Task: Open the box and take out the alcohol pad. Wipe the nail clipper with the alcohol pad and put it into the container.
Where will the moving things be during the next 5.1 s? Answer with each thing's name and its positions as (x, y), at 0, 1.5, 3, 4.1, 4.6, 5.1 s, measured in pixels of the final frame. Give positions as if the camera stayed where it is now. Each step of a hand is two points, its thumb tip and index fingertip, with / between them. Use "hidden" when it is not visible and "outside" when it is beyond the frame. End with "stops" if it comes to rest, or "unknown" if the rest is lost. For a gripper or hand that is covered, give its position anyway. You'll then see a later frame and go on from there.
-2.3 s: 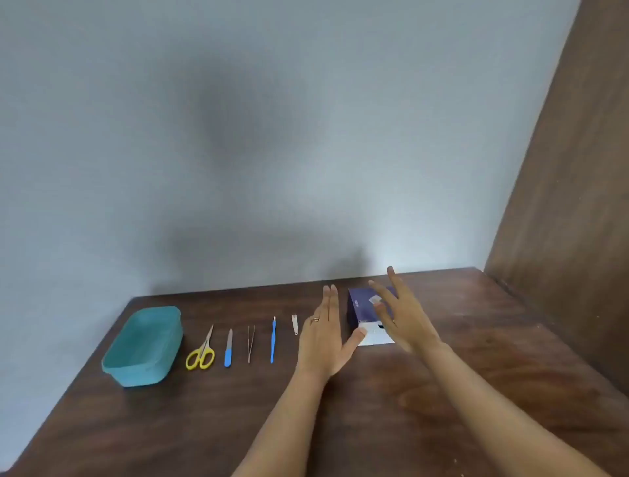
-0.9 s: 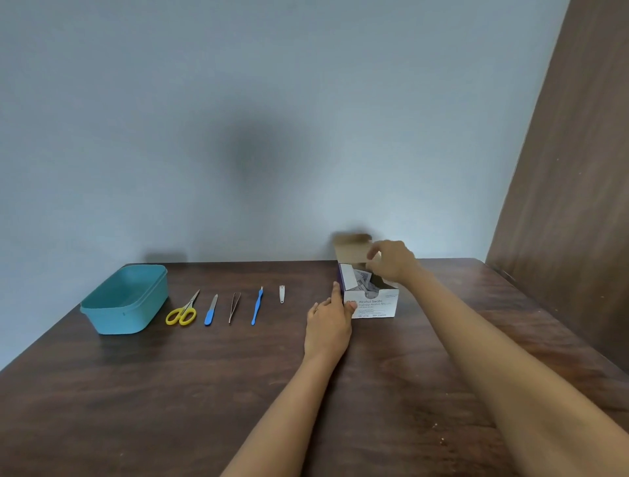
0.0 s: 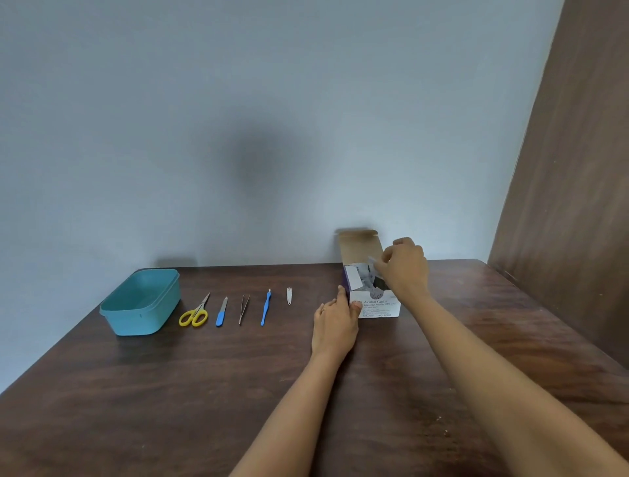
alcohol pad wrapper: (374, 266) (323, 315) (330, 332) (337, 346) stops
silver nail clipper: (289, 295) (289, 295) (289, 295) hidden (298, 296) (308, 304)
left hand: (355, 299)/(337, 284) (322, 322)/(325, 323) (327, 329)/(331, 324) (289, 285)/(279, 286) (283, 297)/(284, 294) (310, 313)/(310, 308)
right hand: (377, 258)/(383, 265) (327, 323)/(328, 307) (339, 321)/(335, 330) (362, 303)/(358, 306) (362, 302)/(359, 304) (355, 308)/(352, 307)

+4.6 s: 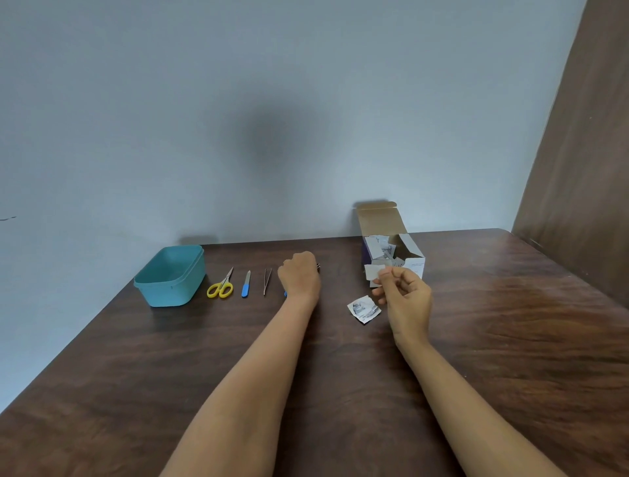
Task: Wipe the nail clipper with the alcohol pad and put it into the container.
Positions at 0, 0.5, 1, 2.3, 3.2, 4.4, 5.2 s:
white alcohol pad: (374, 272) (367, 276) (343, 290) (370, 280) (361, 277) (344, 285) (344, 282)
silver nail clipper: (318, 268) (330, 274) (334, 285) (348, 295) (343, 288) (339, 297) (340, 297)
left hand: (304, 269)/(305, 266) (332, 281)/(333, 276) (342, 293)/(339, 288) (350, 304)/(348, 300) (343, 296)/(343, 294) (344, 297)/(349, 304) (344, 298)/(347, 304)
right hand: (384, 269)/(381, 272) (378, 274)/(375, 274) (346, 290)/(342, 291) (367, 277)/(362, 292) (355, 283)/(355, 278) (342, 292)/(340, 283) (339, 284)/(338, 283)

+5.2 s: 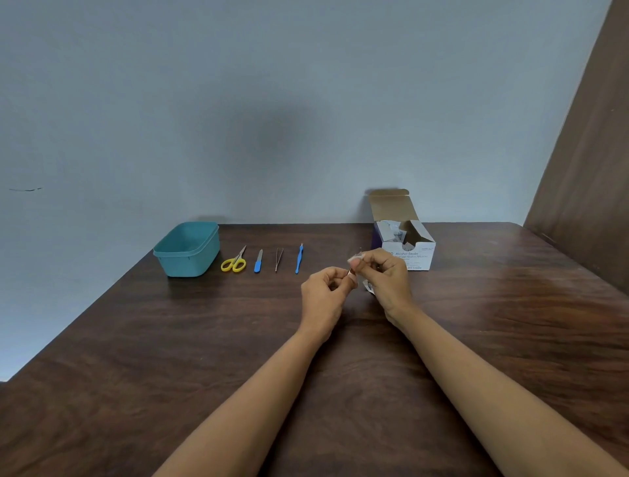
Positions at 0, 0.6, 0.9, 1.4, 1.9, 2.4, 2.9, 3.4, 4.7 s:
white alcohol pad: (356, 259) (353, 261) (351, 265) (361, 256) (364, 258) (364, 256) (371, 249) (363, 253) (357, 259)
right hand: (350, 261)/(350, 260) (349, 264)/(350, 262) (347, 271)/(348, 264) (354, 258)/(358, 265) (354, 262)/(362, 261) (360, 258)/(360, 255) (366, 253)/(361, 254) (360, 255)/(359, 257) (352, 265)/(352, 260)

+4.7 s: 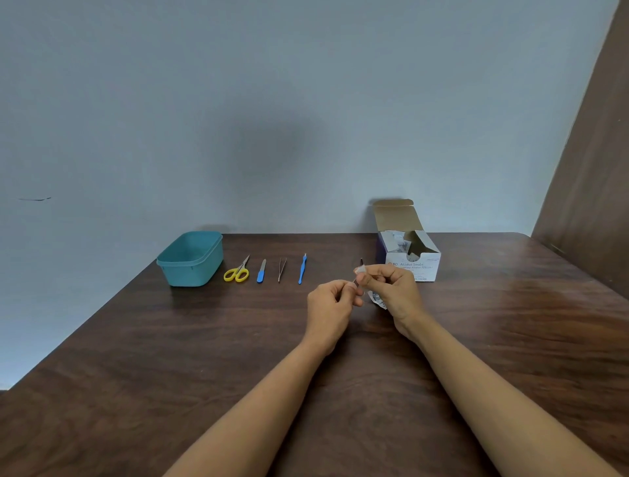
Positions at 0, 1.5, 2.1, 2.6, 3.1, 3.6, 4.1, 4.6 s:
white alcohol pad: (361, 270) (369, 259) (371, 253) (364, 262) (358, 259) (359, 264) (357, 267) (354, 264)
silver nail clipper: (358, 280) (364, 282) (362, 278) (350, 268) stops
right hand: (355, 276)/(356, 271) (361, 261)/(361, 271) (371, 252)/(362, 257) (364, 264)/(366, 260) (362, 263)/(359, 258) (363, 267)/(356, 261) (355, 274)/(356, 263) (354, 273)/(354, 264)

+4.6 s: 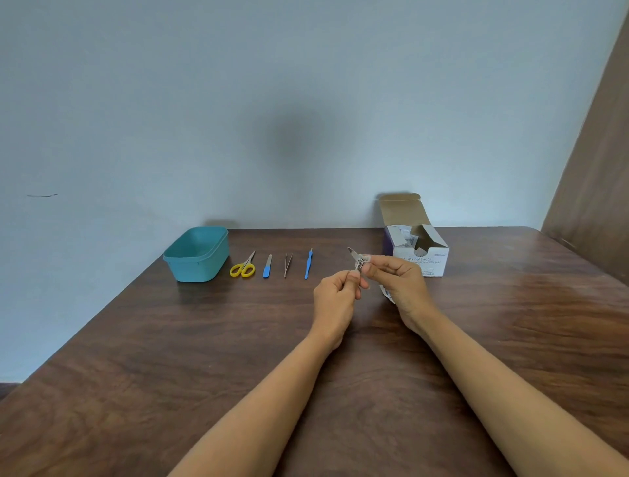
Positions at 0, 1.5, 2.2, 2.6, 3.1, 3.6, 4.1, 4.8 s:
left hand: (355, 272)/(369, 288) (364, 271)/(377, 283) (367, 273)/(377, 279) (368, 278)/(375, 281) (363, 278)/(374, 287) (358, 276)/(368, 288) stops
right hand: (362, 268)/(361, 259) (365, 269)/(356, 272) (367, 261)/(356, 264) (369, 265)/(361, 269) stops

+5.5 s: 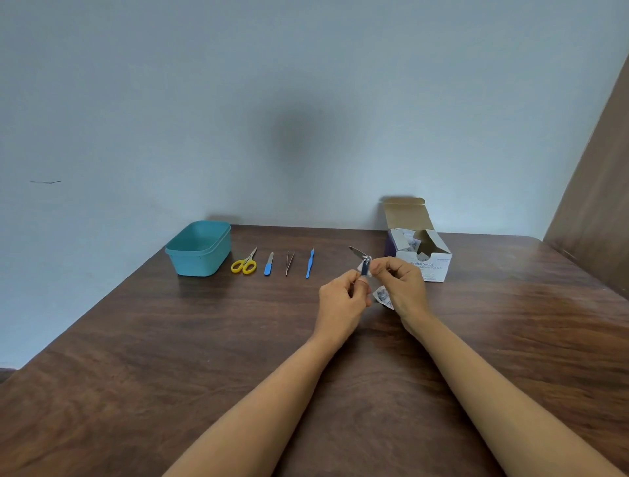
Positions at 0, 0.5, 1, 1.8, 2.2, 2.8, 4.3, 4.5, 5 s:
white alcohol pad: (365, 267) (368, 266) (378, 253) (366, 263) (370, 255) (368, 256) (358, 266) stops
right hand: (369, 263)/(365, 265) (371, 262)/(370, 264) (380, 256)/(379, 255) (371, 263)/(367, 265) (370, 260)/(370, 250) (368, 262)/(369, 254) (357, 264)/(361, 265) (357, 260)/(365, 266) (363, 262)/(364, 265)

